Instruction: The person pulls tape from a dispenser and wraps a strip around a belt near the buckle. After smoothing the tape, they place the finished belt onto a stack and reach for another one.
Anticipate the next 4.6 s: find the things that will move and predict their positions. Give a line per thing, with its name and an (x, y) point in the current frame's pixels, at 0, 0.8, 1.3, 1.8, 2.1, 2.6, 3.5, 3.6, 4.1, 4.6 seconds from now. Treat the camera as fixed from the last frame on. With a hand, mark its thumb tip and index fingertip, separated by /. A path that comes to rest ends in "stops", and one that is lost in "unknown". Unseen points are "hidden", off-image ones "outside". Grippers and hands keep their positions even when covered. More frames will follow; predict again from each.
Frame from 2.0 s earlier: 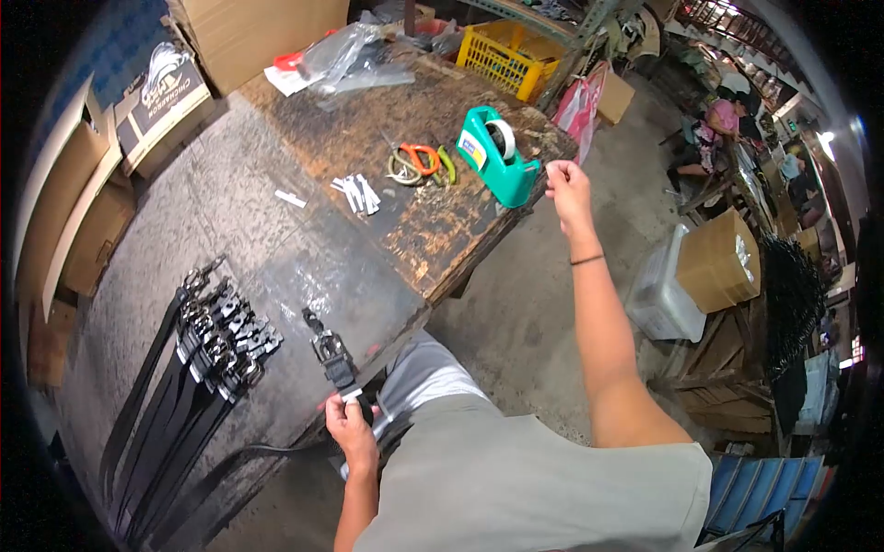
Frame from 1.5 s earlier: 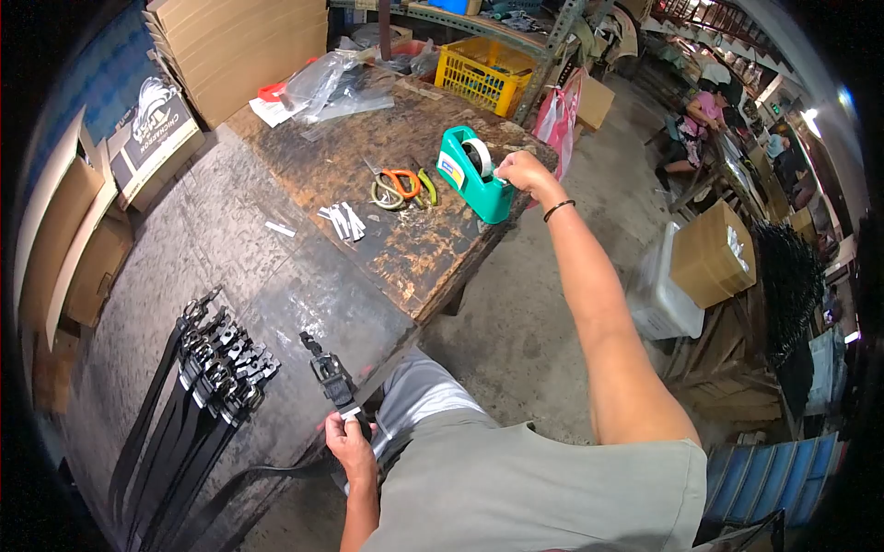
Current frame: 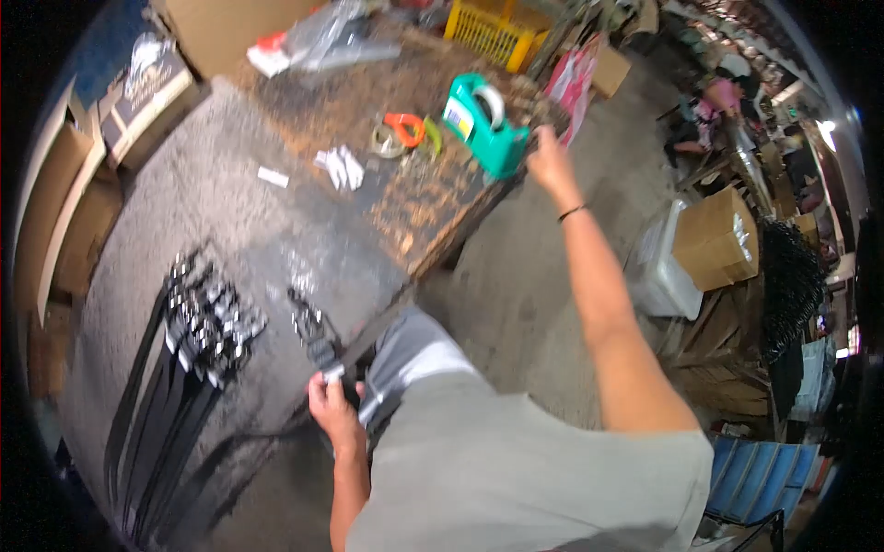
strip of clear tape: (526, 155) (431, 337) (440, 331) (446, 328) (443, 333) (437, 337) (407, 337) (392, 340) (342, 366) (332, 376)
right hand: (537, 152)/(538, 129) (435, 338)/(428, 322) (441, 331)/(449, 324) (448, 325)/(449, 327) (442, 329)/(443, 332) (438, 334)/(440, 335) (415, 331)/(413, 331) (402, 335)/(400, 335) (351, 358)/(354, 356) (336, 370)/(341, 368)

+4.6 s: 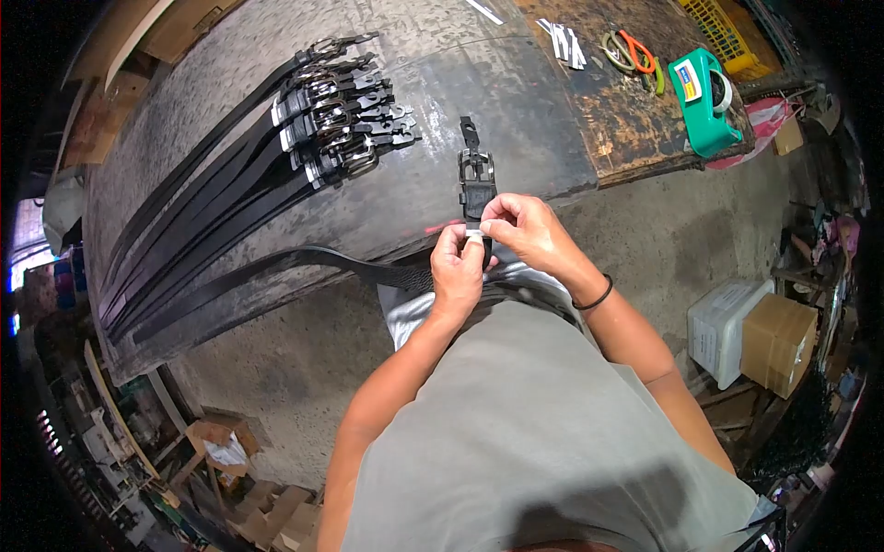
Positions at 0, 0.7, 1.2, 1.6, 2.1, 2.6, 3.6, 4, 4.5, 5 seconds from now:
left hand: (476, 233)/(479, 233) (478, 237)/(480, 236) (478, 237)/(481, 237) (479, 235)/(480, 235) (475, 236)/(479, 235) (474, 233)/(479, 232) (471, 227)/(479, 240) (472, 229)/(480, 241) (465, 224)/(478, 236) (464, 220)/(479, 235)
right hand: (488, 227)/(491, 229) (488, 225)/(492, 226) (491, 223)/(492, 223) (490, 222)/(492, 223) (494, 224)/(505, 212) (484, 223)/(487, 217) (487, 232)/(492, 215) (487, 231)/(492, 220) (503, 229)/(501, 213) (495, 236)/(492, 228)

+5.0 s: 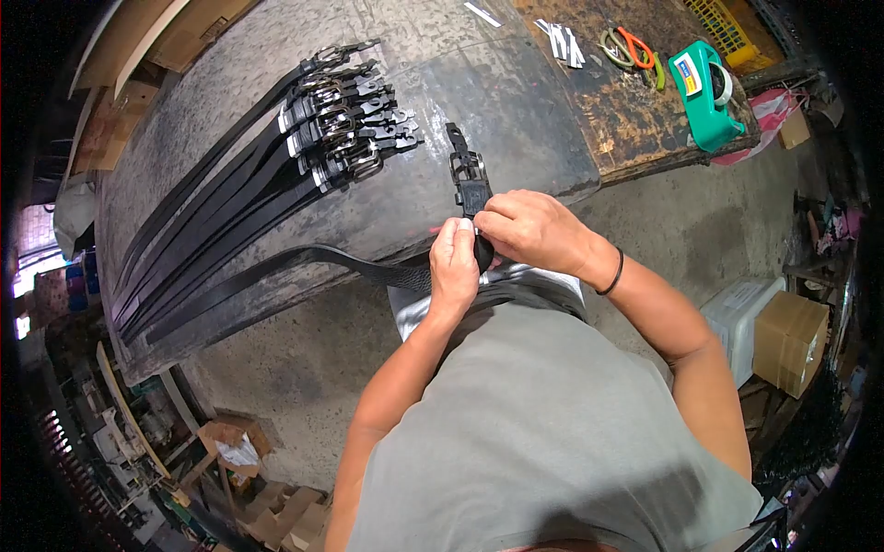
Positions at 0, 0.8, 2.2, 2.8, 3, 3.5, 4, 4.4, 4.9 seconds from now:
left hand: (466, 219)/(481, 234) (464, 216)/(482, 228) (469, 238)/(485, 231) stops
right hand: (495, 235)/(492, 227) (499, 229)/(499, 215) (494, 221)/(499, 206) (493, 222)/(499, 203) (490, 227)/(495, 205) (491, 225)/(496, 204) (493, 220)/(498, 200) stops

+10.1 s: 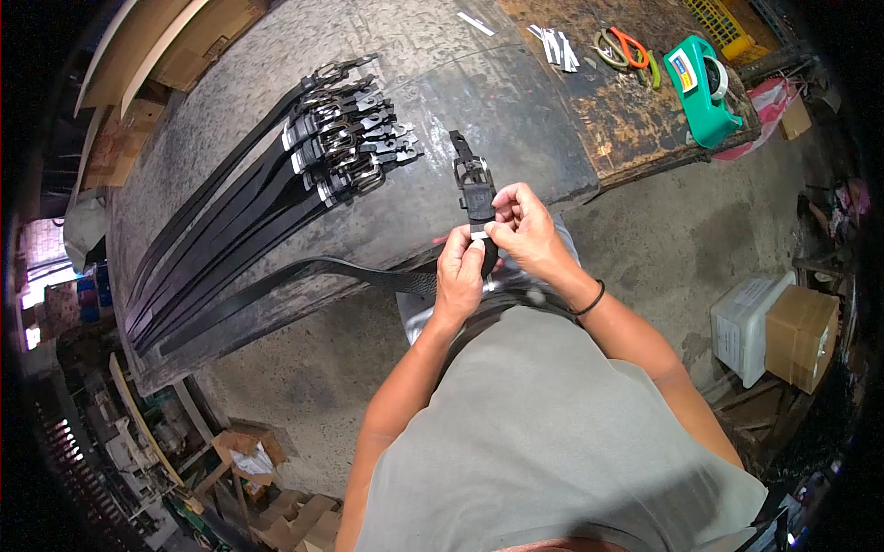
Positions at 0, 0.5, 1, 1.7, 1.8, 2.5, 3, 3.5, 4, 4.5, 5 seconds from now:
black belt with metal buckle and white label: (389, 280) (386, 288) (385, 291) (371, 289) (370, 289) (368, 262) (344, 287) (347, 290) (353, 279) (387, 259) (358, 275)
strip of clear tape: (479, 235) (477, 235) (486, 246) (490, 241) hidden hidden hidden hidden hidden (522, 229) hidden
left hand: (477, 241)/(488, 231) (468, 239)/(493, 243) (489, 245)/(495, 239) (489, 245)/(485, 244) (494, 247)/(479, 233) (518, 246)/(491, 245) (527, 265)/(495, 272) (529, 263)/(494, 278) (512, 252)/(488, 261) (469, 223)/(443, 228) (515, 263)/(487, 263)
right hand: (494, 227)/(495, 205) (519, 210)/(518, 197) (493, 229)/(481, 208) (511, 225)/(501, 199) (513, 231)/(496, 193) (514, 271)/(523, 229) (510, 260)/(525, 248) (504, 251)/(517, 245) (517, 252)/(517, 229) (534, 244)/(550, 205) (512, 275)/(520, 243)

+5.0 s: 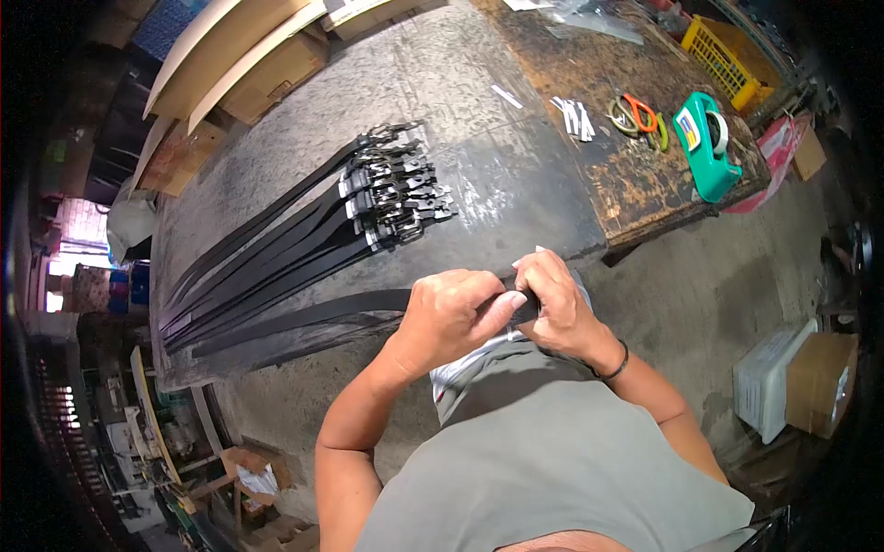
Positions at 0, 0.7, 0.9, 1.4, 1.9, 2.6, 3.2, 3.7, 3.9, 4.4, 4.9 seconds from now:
black belt with metal buckle and white label: (394, 301) (383, 320) (372, 329) (338, 334) (353, 260) (232, 269) (231, 269) (263, 216) (278, 224) (233, 240) (202, 269)
left hand: (516, 300)/(494, 299) (506, 321)/(487, 320) (493, 338)/(474, 339) (442, 327)/(416, 304) (305, 310)/(282, 290) (163, 334)/(153, 313) (238, 290)/(223, 262) (214, 301)/(211, 291) (198, 326)/(192, 315) (129, 335)/(119, 309) (256, 255)/(239, 223)
right hand: (518, 315)/(524, 287) (517, 321)/(523, 303) (519, 332)/(519, 315) (590, 286)/(596, 259) (733, 54)/(726, 61) (603, 69)/(599, 62) (304, 212)/(295, 185) (381, 97)/(376, 78) (552, 106)/(548, 91) (339, 160)/(332, 144) (283, 170)/(268, 156)

